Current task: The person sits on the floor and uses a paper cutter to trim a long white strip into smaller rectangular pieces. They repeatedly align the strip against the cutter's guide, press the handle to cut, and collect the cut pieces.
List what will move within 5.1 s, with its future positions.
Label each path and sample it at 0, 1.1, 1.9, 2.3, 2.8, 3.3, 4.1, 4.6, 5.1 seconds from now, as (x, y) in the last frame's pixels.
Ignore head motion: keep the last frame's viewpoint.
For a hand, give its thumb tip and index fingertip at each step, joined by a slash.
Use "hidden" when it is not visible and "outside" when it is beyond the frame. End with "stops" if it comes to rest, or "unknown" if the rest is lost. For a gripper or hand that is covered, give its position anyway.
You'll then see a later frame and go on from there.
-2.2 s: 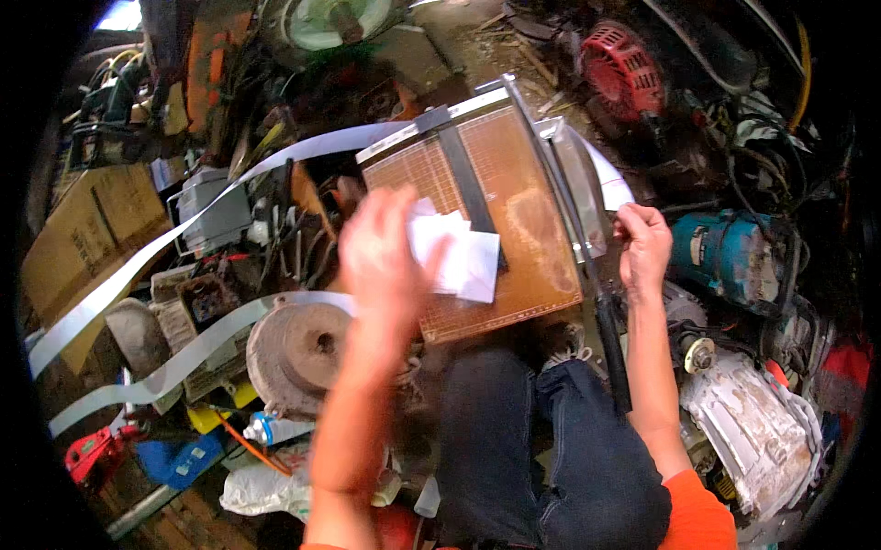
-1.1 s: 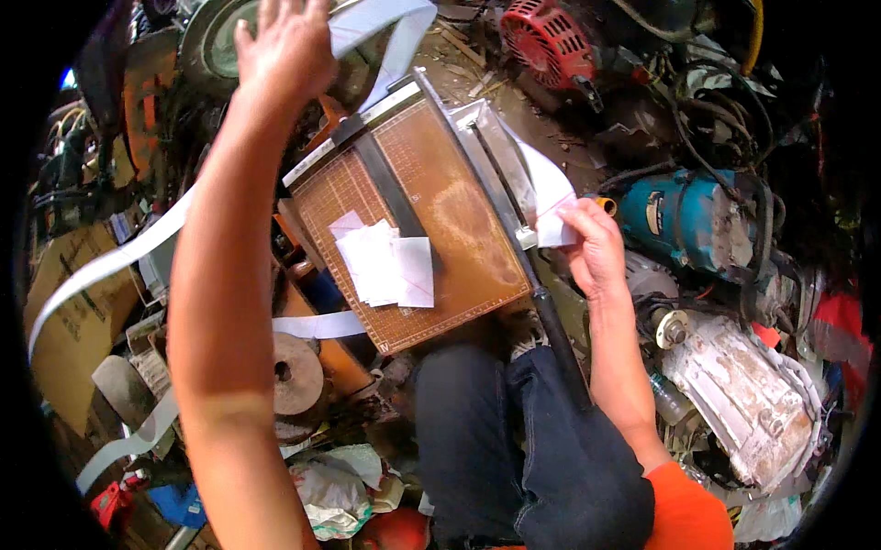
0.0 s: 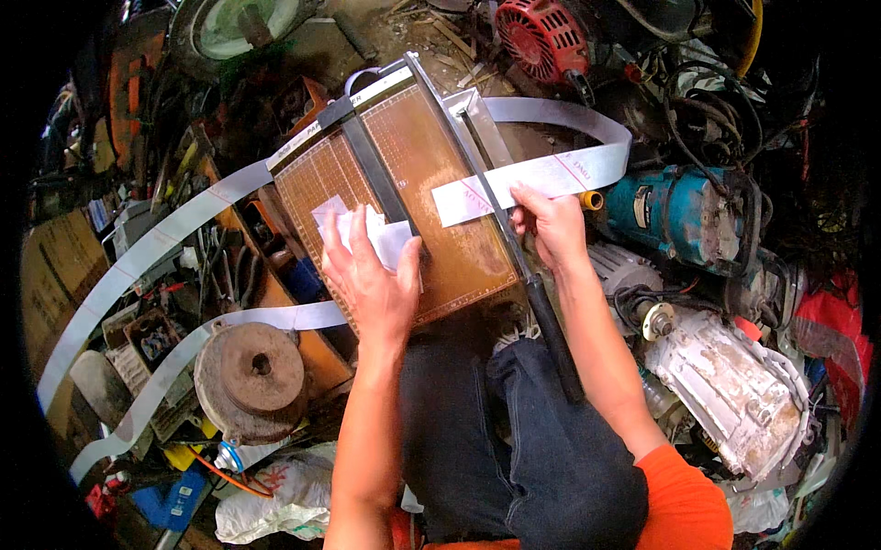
long white paper strip: (544, 176) (529, 160) (576, 196) (564, 184) (538, 159) (534, 157) (529, 159) (557, 223) (539, 164)
small white paper rectangle: hidden hidden (446, 197) (483, 258) hidden hidden hidden hidden hidden
small white paper rectangle: hidden hidden hidden hidden hidden hidden hidden (445, 198) (448, 268)
left hand: (403, 242)/(362, 210) (491, 245)/(457, 203) (474, 244)/(457, 200) (497, 289)/(492, 251) (443, 249)/(425, 209) (497, 259)/(471, 203) (488, 245)/(461, 203) (491, 245)/(465, 203) (434, 281)/(432, 266)
right hand: (513, 187)/(510, 192) (510, 185)/(513, 202) (536, 253)/(541, 205) (549, 238)/(530, 204) (509, 200)/(485, 177) (508, 182)/(504, 151) (491, 228)/(496, 168) (538, 278)/(533, 235) (531, 201)/(511, 175)

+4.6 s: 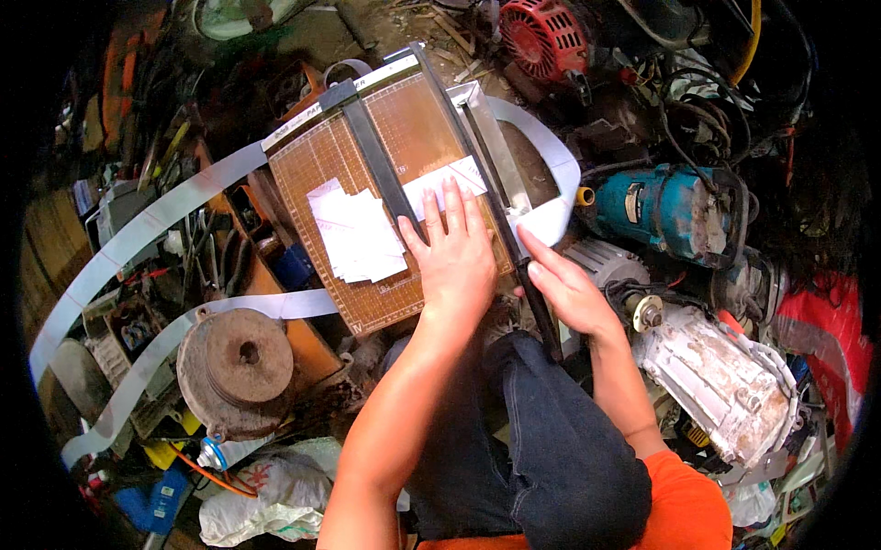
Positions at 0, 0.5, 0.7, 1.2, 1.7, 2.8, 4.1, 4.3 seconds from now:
long white paper strip: (553, 214) (538, 157) (530, 154) (506, 161) (516, 154) (509, 154) (544, 149) (537, 157)
small white paper rectangle: (443, 186) (446, 253) (363, 227) hidden hidden hidden hidden hidden
left hand: (486, 234)/(463, 191) (431, 267)/(431, 251) (368, 229)/(346, 204) (456, 243)/(446, 204) (497, 240)/(471, 189) (479, 231)/(466, 189) (273, 167)/(240, 138) (153, 226)/(132, 195)
right hand: (534, 267)/(528, 225) (529, 191)/(509, 166) (515, 185)/(491, 166) (517, 166)/(510, 144) (501, 173)/(498, 148) (495, 216)/(499, 156) (542, 182)/(541, 156) (546, 181)/(545, 160)

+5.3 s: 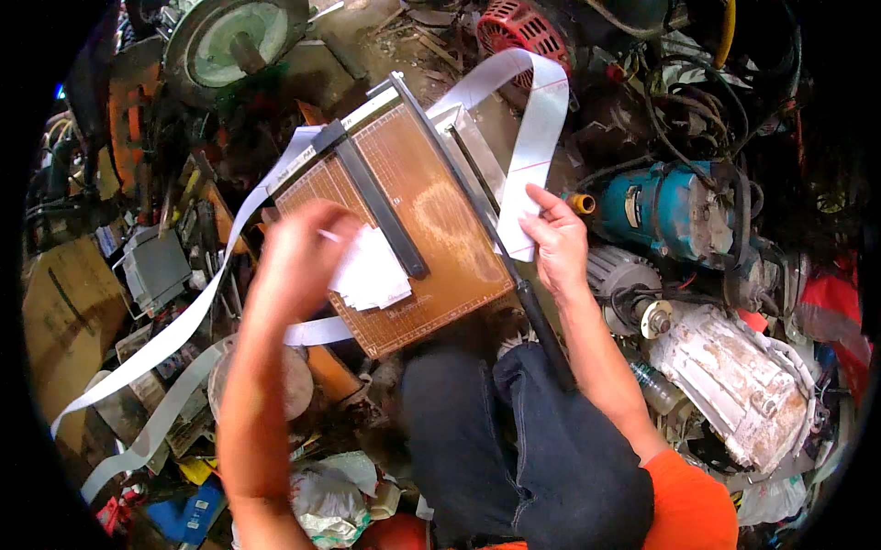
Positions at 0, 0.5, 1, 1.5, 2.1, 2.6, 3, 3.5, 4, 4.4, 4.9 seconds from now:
long white paper strip: (534, 154) (502, 172) (502, 189) (495, 186) (505, 181) (513, 179) (536, 231) (518, 179) (498, 186) stops
small white paper rectangle: hidden hidden hidden hidden hidden hidden (439, 221) (401, 275) hidden hidden hidden
left hand: (347, 229)/(337, 218) (472, 254)/(460, 246) (461, 260)/(447, 226) (494, 267)/(461, 222) (488, 262)/(460, 222) (479, 258)/(460, 220) (478, 262)/(459, 220) (394, 287)/(379, 261) (477, 273)/(463, 231) (495, 264)/(470, 216) (493, 262)/(463, 217)
right hand: (520, 214)/(523, 188) (509, 223)/(503, 198) (509, 197)/(506, 173) (506, 195)/(502, 171) (507, 204)/(500, 176) (489, 240)/(495, 183) (543, 279)/(526, 254) (521, 215)/(494, 195) (511, 195)/(498, 171) (497, 196)/(498, 171) (491, 200)/(492, 174)

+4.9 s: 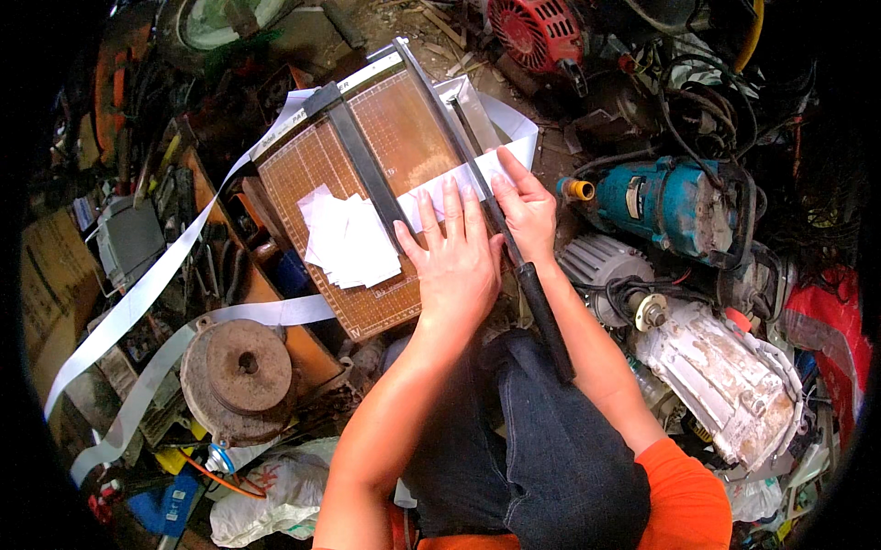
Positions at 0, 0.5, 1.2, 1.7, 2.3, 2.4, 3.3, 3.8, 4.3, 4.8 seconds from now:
long white paper strip: (502, 158) (505, 157) (542, 200) (514, 146) (499, 145) (495, 145) (513, 161) (514, 158) (511, 156) (552, 135)
small white paper rectangle: hidden hidden (440, 192) (447, 256) hidden hidden hidden hidden hidden hidden
left hand: (492, 242)/(466, 192) (482, 236)/(464, 192) (480, 237)/(466, 190) (432, 268)/(428, 245) (474, 263)/(468, 217) (463, 265)/(456, 220) (498, 246)/(466, 194) (491, 241)/(459, 195) (469, 237)/(456, 191) (465, 290)/(473, 269)
right hand: (495, 177)/(498, 151) (492, 228)/(495, 167) (540, 274)/(531, 236) (514, 198)/(513, 175) (506, 174)/(499, 147) (502, 169)/(495, 142) (500, 181)/(509, 157) (497, 180)/(504, 156) (526, 340)/(539, 323) (543, 321)/(549, 314)

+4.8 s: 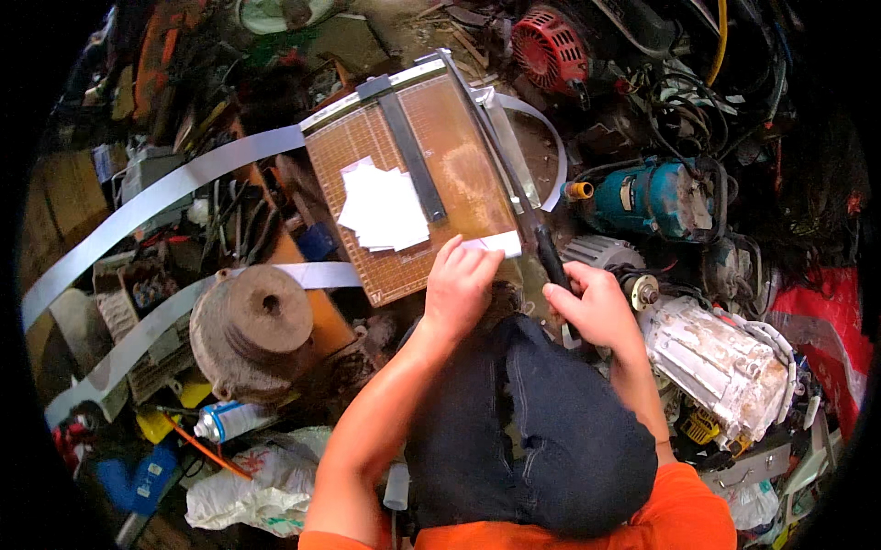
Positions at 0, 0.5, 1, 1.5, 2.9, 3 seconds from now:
long white paper strip: (559, 151) (559, 151) (559, 151) (559, 151) (191, 236) (178, 227)
stack of cut white pieces: (381, 208) (385, 195) (398, 215) (385, 232) (582, 366) (584, 370)
paper cutter blade arm with black handle: (527, 206) (528, 207) (509, 199) (500, 161) stops
small white paper rectangle: (493, 246) (391, 198) hidden hidden hidden hidden
left hand: (482, 264)/(490, 244) (417, 221)/(344, 181) (406, 226)/(364, 215) (396, 232)/(383, 210) (124, 277)/(116, 272) (116, 275)/(109, 271)
right hand: (551, 291)/(555, 289) (541, 272)/(555, 261) (525, 264)/(542, 248) (501, 221)/(516, 201) (582, 365)/(573, 341) (582, 369)/(574, 345)

